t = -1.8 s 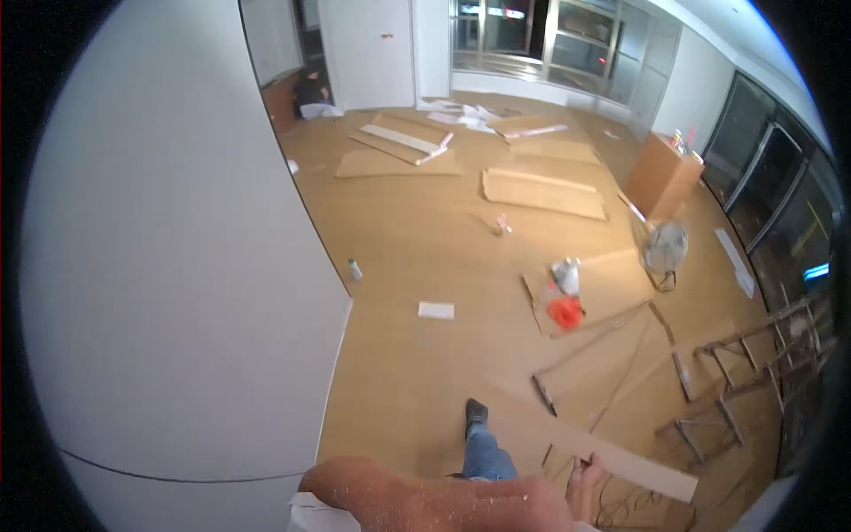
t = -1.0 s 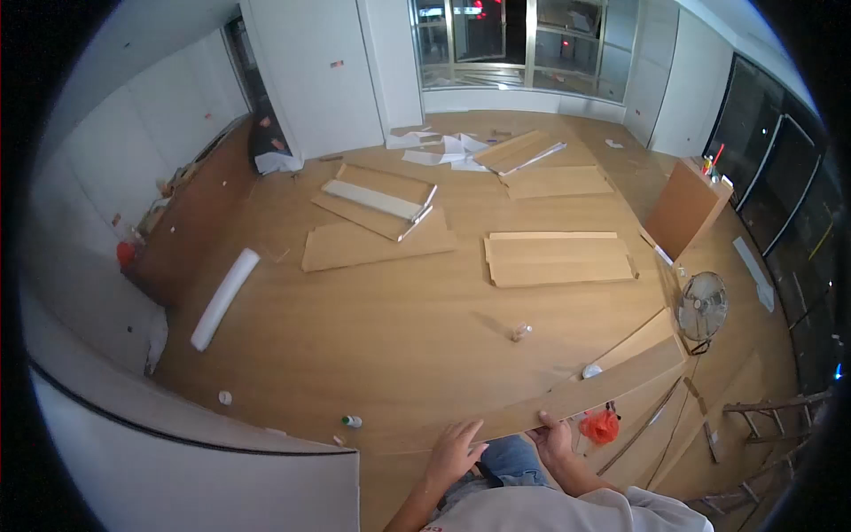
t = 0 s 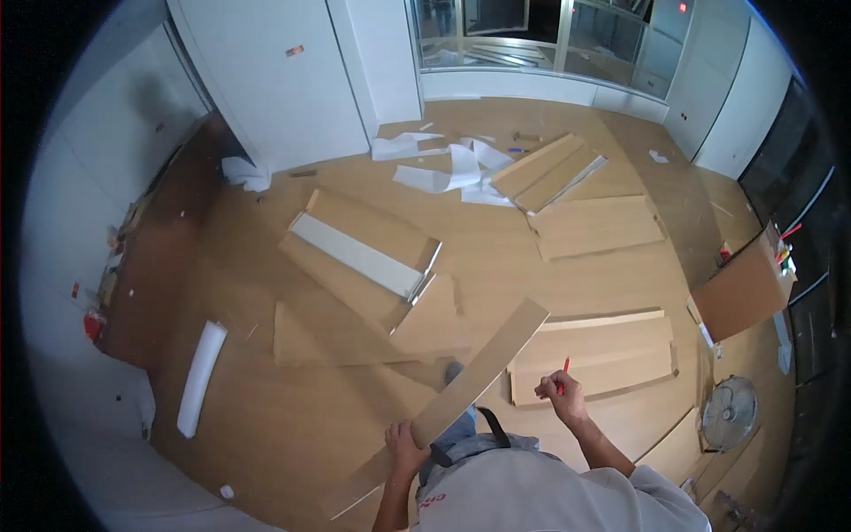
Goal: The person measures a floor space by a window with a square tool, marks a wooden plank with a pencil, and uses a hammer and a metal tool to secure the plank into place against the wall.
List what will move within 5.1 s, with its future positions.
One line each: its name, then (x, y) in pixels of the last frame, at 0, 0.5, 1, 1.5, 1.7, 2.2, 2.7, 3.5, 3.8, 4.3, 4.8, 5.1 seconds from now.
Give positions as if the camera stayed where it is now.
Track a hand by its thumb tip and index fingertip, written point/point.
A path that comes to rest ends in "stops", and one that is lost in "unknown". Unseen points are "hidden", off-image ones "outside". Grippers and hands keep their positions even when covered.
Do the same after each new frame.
long wooden floor plank: (445, 406) (432, 228) (436, 147) (451, 142) (435, 126) (331, 128) (342, 136) (343, 139) (357, 152) (346, 171) (353, 144) (386, 112)
red pencil: (564, 371) (518, 211) (488, 141) hidden hidden hidden hidden hidden hidden hidden hidden hidden
dark metal pull bar: (303, 173) (303, 173) (303, 173) (303, 173) (303, 173) (303, 173) (303, 173) (317, 160) (322, 125) (374, 91) (440, 102) (461, 103)
left hand: (430, 442)/(412, 421) (458, 235)/(463, 219) (461, 142)/(462, 131) (392, 155)/(385, 158) (371, 139)/(366, 143) (332, 124)/(330, 123) (336, 140)/(334, 145) (346, 133)/(343, 140) (358, 150)/(354, 156) (345, 172)/(346, 179) (346, 148)/(350, 152) (382, 112)/(383, 116)
right hand: (545, 379)/(544, 386) (499, 228)/(501, 220) (480, 146)/(485, 153) (467, 133)/(475, 137) (442, 120)/(450, 123) (336, 125)/(341, 128) (325, 164)/(327, 164) (322, 162)/(327, 163) (333, 134)/(335, 130) (387, 105)/(395, 108) (445, 120)/(445, 120) (463, 117)/(462, 116)

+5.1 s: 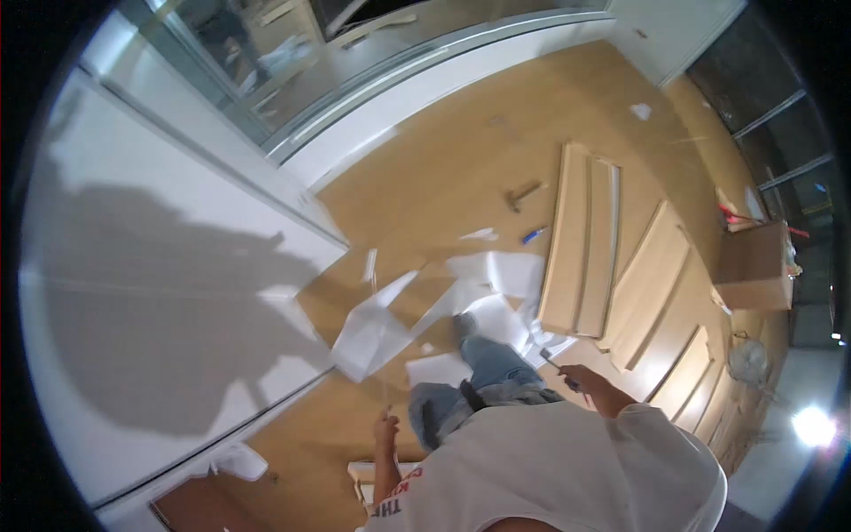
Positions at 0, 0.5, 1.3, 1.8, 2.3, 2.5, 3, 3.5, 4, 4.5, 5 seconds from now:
long wooden floor plank: (387, 399) (400, 200) (407, 116) (371, 157) (352, 171) (347, 169) (348, 170) (347, 167) (349, 166) (350, 161) (346, 167)
dark metal pull bar: (565, 375) (536, 276) (453, 142) (429, 155) stops
left hand: (395, 419)/(391, 407) (399, 248)/(386, 231) (407, 127)/(403, 113) (377, 162)/(370, 151) (350, 178)/(348, 167) (347, 169)/(346, 162) (341, 179)/(338, 170) (333, 187)/(330, 173) (331, 190)/(328, 174) (332, 180)/(330, 169) (330, 188)/(327, 190)
right hand: (559, 371)/(564, 379) (534, 294)/(542, 305) (469, 165)/(482, 168) (459, 170)/(459, 164) (460, 159)/(458, 154) (442, 144)/(442, 140) (400, 139)/(400, 142) (390, 143)/(394, 143) (393, 153)/(392, 144) stops

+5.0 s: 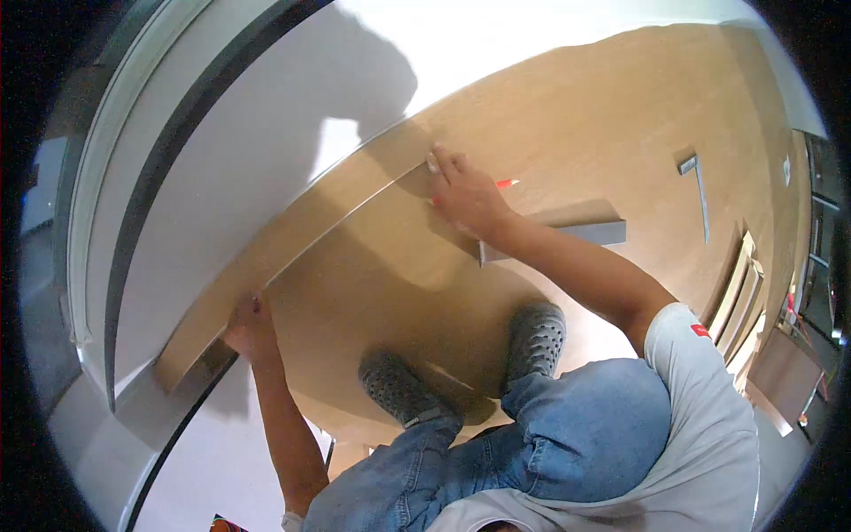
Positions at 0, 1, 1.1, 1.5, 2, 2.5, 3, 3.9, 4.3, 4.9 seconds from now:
long wooden floor plank: (286, 239) (301, 232) (303, 232) (302, 234) (301, 233) (295, 239) (302, 230) (296, 231) (275, 223) (291, 229)
red pencil: (495, 186) (508, 180) (515, 182) (513, 180) (511, 183) (506, 183) (510, 183) (552, 208) (544, 266) (531, 334)
left hand: (257, 295)/(253, 302) (270, 273)/(249, 262) (262, 277)/(242, 270) (227, 305)/(232, 304) (234, 304)/(236, 296) (232, 312)/(233, 306) (238, 304)/(239, 301) (286, 263)/(265, 249) (271, 235)/(249, 215) (287, 204)/(266, 188)
right hand: (443, 195)/(435, 160) (455, 195)/(447, 159) (462, 193)/(455, 159) (457, 196)/(447, 160) (460, 196)/(439, 161) (458, 199)/(438, 162) (453, 196)/(436, 161) (491, 219)/(487, 201) (582, 295)/(588, 296) (636, 343)/(641, 348)

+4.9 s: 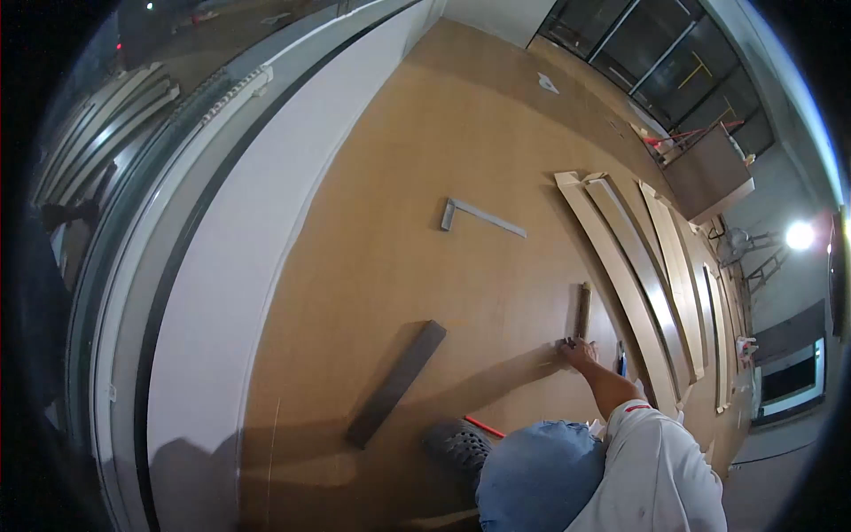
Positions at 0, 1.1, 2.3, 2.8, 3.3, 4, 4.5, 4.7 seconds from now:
long wooden floor plank: (257, 499) (262, 527) (267, 497) (264, 498) stops
dark metal pull bar: (396, 383) (394, 384) (298, 461) (301, 466) (295, 467) (307, 460) (309, 456) (310, 453)
claw hammer: (581, 326) hidden (538, 346) stops
left hand: (240, 485)/(219, 482) outside outside outside outside (268, 494)/(244, 488) stops
right hand: (561, 347)/(572, 342) (395, 330)/(403, 342) (307, 442)/(271, 416) (294, 449)/(265, 415) (275, 453)/(259, 419) (303, 447)/(270, 416) stops

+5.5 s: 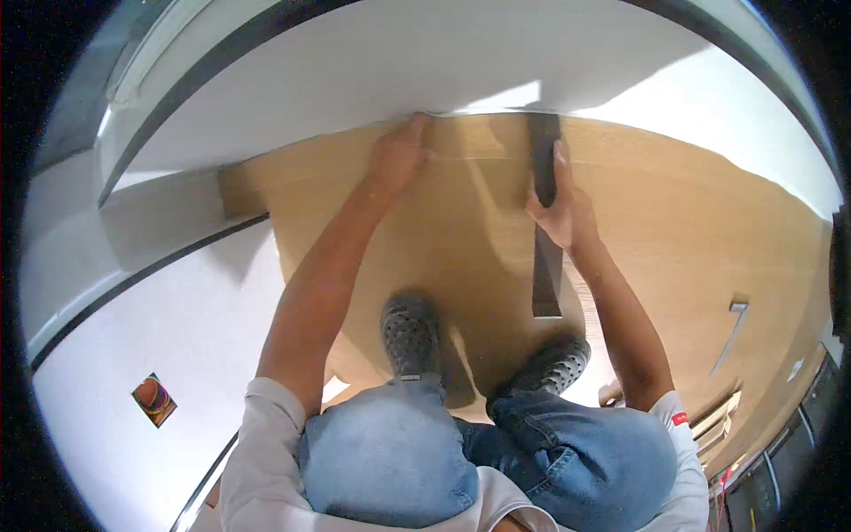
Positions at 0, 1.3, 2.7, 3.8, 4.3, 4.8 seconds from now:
long wooden floor plank: (415, 138) (363, 139) (411, 138) (413, 139) (385, 144) (385, 144)
dark metal pull bar: (547, 217) (535, 209) (535, 209) (535, 209) (534, 212) (441, 219)
claw hammer: (612, 398) (612, 398) (571, 263) (565, 264) (550, 187) (467, 201)
left hand: (431, 150)/(420, 126) (367, 141)/(370, 123) (427, 156)/(414, 122) (429, 152)/(414, 113) (337, 167)/(333, 157) (418, 161)/(425, 170)
right hand: (532, 192)/(560, 141) (609, 407)/(623, 407) (565, 267)/(563, 250) (560, 267)/(562, 250) (526, 185)/(543, 171) (440, 218)/(447, 189)

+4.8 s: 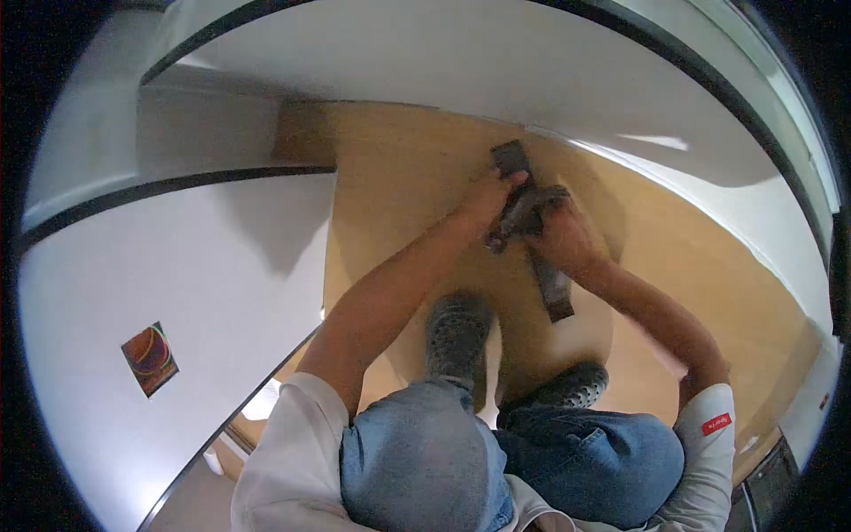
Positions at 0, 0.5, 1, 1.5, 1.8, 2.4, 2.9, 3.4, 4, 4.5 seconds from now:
dark metal pull bar: (532, 233) (401, 198) (391, 192) (384, 191) (382, 193) (385, 185) (385, 185) (387, 190) (390, 189) (414, 209)
claw hammer: (548, 222) (589, 273) (493, 270) (449, 258) (420, 255) (415, 261) (416, 259) (413, 256) (414, 257) (468, 274)
left hand: (521, 171)/(514, 180) (439, 144)/(397, 129) (418, 121)/(383, 121) (402, 147)/(360, 135) (402, 153)/(356, 139) (352, 125)/(338, 124) (357, 118)/(333, 116) (414, 142)/(377, 129) (413, 140)/(380, 133) (447, 168)/(412, 153)
right hand: (526, 231)/(538, 207) (563, 285)/(582, 276) (473, 282)/(499, 267) (424, 262)/(444, 249) (394, 254)/(410, 244) (396, 258)/(406, 233) (395, 263)/(411, 249) (396, 257)/(409, 244) (395, 259)/(408, 245) (453, 281)/(462, 264)

